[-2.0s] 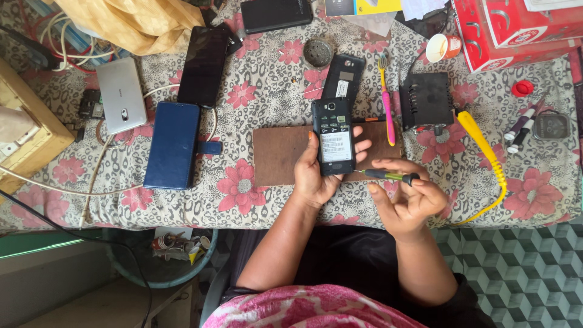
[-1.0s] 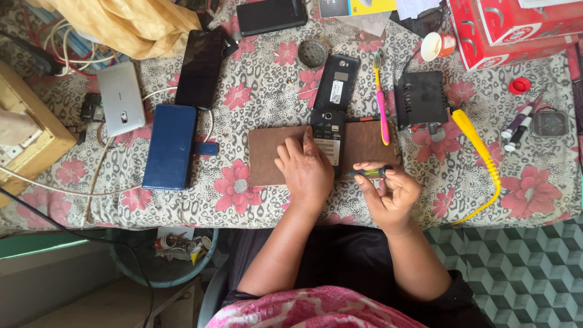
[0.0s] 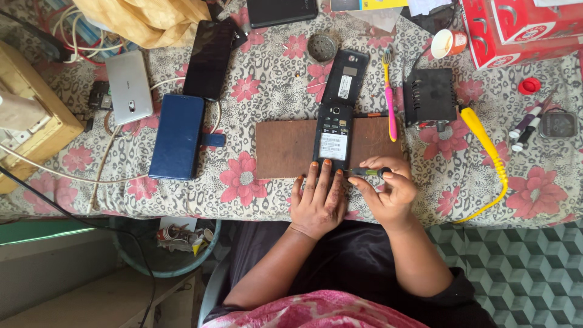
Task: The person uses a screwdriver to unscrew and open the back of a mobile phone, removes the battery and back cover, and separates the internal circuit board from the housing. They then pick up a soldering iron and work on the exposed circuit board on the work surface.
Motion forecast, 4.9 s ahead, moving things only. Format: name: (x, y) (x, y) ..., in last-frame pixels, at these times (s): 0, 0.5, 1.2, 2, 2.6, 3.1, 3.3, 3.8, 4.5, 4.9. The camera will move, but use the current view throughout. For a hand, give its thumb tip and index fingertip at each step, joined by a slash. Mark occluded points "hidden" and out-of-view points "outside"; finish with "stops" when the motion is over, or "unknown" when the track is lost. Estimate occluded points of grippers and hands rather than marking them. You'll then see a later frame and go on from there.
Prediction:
green and black screwdriver: (368, 171) (366, 173) (374, 164) (355, 183) (352, 177) (352, 77) (353, 78) (375, 82) (351, 168) (336, 170)
left hand: (339, 191)/(338, 169) (339, 194)/(338, 170) (338, 193)/(338, 169) (342, 195)/(339, 174) (349, 196)/(345, 178) (341, 199)/(339, 174) (342, 199)/(340, 174) (339, 206)/(340, 183) (346, 198)/(344, 174) (338, 196)/(336, 176)
right hand: (353, 180)/(386, 174) (359, 177)/(386, 170) (367, 172)/(395, 162) (351, 181)/(352, 162) (355, 176)/(359, 163) (352, 88)/(360, 60) (352, 86)/(359, 61) (369, 93)/(374, 79) (350, 176)/(374, 160) (335, 177)/(351, 164)

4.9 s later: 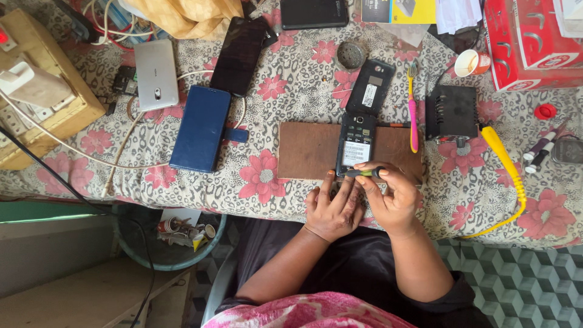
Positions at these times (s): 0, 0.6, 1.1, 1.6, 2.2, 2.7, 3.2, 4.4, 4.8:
green and black screwdriver: (363, 172) (361, 172) (353, 175) (353, 183) (360, 167) (356, 167) (357, 167) (357, 166) (378, 157)
right hand: (360, 179)/(380, 167) (359, 179)/(377, 169) (340, 178)/(360, 173) (338, 184)/(358, 175) (352, 172)/(371, 164) (351, 173)/(369, 165) (352, 173)/(373, 166) (351, 173)/(375, 160) (369, 166)/(400, 150)

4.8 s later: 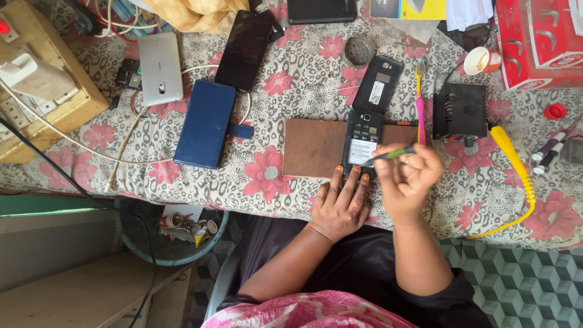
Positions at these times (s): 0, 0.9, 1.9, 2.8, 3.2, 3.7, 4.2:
green and black screwdriver: (390, 155) (345, 171) (319, 168) (340, 145) (395, 77) (387, 76) (388, 127)
left hand: (365, 197)/(365, 173) (370, 198)/(366, 181) (372, 202)/(363, 184) (369, 198)/(368, 178) (367, 197)/(370, 173) (365, 196)/(367, 170) (364, 198)/(366, 175)
right hand: (380, 164)/(412, 148) (353, 170)/(344, 146) (332, 177)/(329, 158) (353, 154)/(354, 137) (386, 93)/(403, 68) (377, 90)/(393, 66) (371, 144)/(390, 119)

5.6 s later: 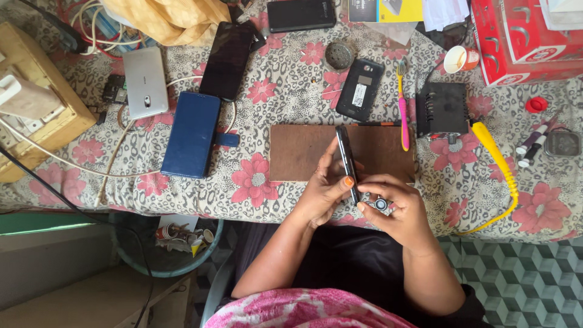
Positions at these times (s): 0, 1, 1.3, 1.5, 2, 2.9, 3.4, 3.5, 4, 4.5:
black phone with its back cover off: (347, 165) (369, 164) (368, 165) (369, 168) (380, 172) stops
green and black screwdriver: (376, 202) (380, 208) (387, 202) (388, 202) (391, 211) (406, 201) (402, 199) (401, 200) (408, 200) (401, 197)
left hand: (352, 180)/(339, 138) (361, 205)/(349, 144) (362, 204)/(349, 145) (362, 209)/(350, 146) (369, 212)/(355, 149) (373, 217)/(361, 153) stops
right hand: (359, 207)/(360, 189) (370, 210)/(372, 192) (371, 204)/(372, 185) (369, 203)/(370, 187) (376, 204)/(378, 191) (380, 198)/(383, 185) stops

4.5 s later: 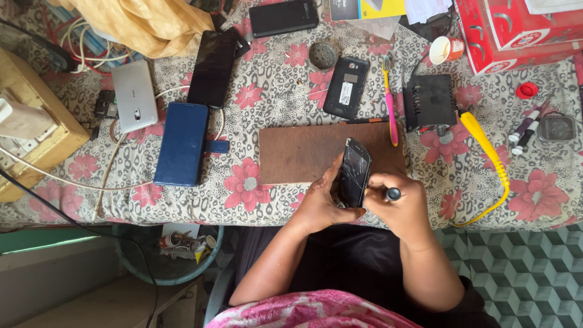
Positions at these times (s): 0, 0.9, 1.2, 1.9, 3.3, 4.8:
black phone with its back cover off: (353, 174) (350, 172) (351, 171) (351, 173) (349, 181) (332, 188)
green and black screwdriver: (390, 193) (380, 191) (375, 191) (361, 191) (371, 189) (365, 175)
left hand: (362, 214)/(345, 153) (356, 213)/(342, 152) (355, 213)/(344, 152) (354, 214)/(344, 154) (355, 210)/(348, 162) (329, 182)/(352, 176)
right hand: (368, 195)/(369, 184) (359, 195)/(361, 187) (360, 195)/(364, 188) (357, 200)/(365, 185) (365, 190)/(360, 156) (346, 187)/(362, 158)

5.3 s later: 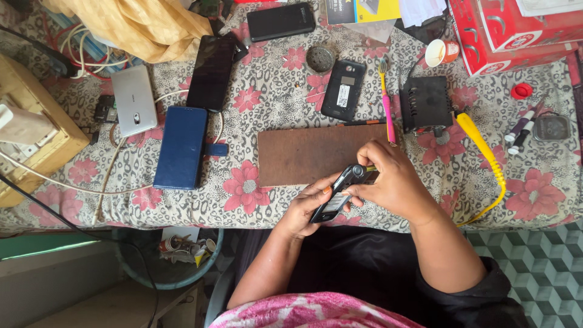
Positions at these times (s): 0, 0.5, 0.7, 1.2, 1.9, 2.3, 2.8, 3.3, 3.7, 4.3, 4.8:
black phone with its back cover off: (333, 195) (347, 167) (346, 165) (357, 170) (358, 176) (360, 180) (360, 177) (332, 166) (332, 162) (333, 169) (333, 166)
green and black screwdriver: (366, 170) (402, 170) (391, 170) (398, 168) (394, 182) (405, 169) (397, 168) (376, 149) (377, 145) (372, 150) (355, 186)
left hand: (331, 192)/(356, 175) (348, 193)/(343, 135) (347, 185)/(346, 132) (356, 194)/(364, 142) (354, 198)/(367, 148) (354, 202)/(371, 155) (357, 203)/(364, 149) (303, 154)/(341, 149) (303, 149)/(343, 144) (309, 157)/(341, 149) (316, 156)/(343, 141)
right hand: (349, 192)/(366, 166) (368, 176)/(364, 153) (361, 177)/(359, 156) (373, 181)/(366, 152) (371, 182)/(369, 155) (377, 175)/(373, 158) (372, 171)/(369, 154) (342, 159)/(352, 140) (342, 155)/(353, 133) (338, 160)/(354, 146) (335, 186)/(344, 171)

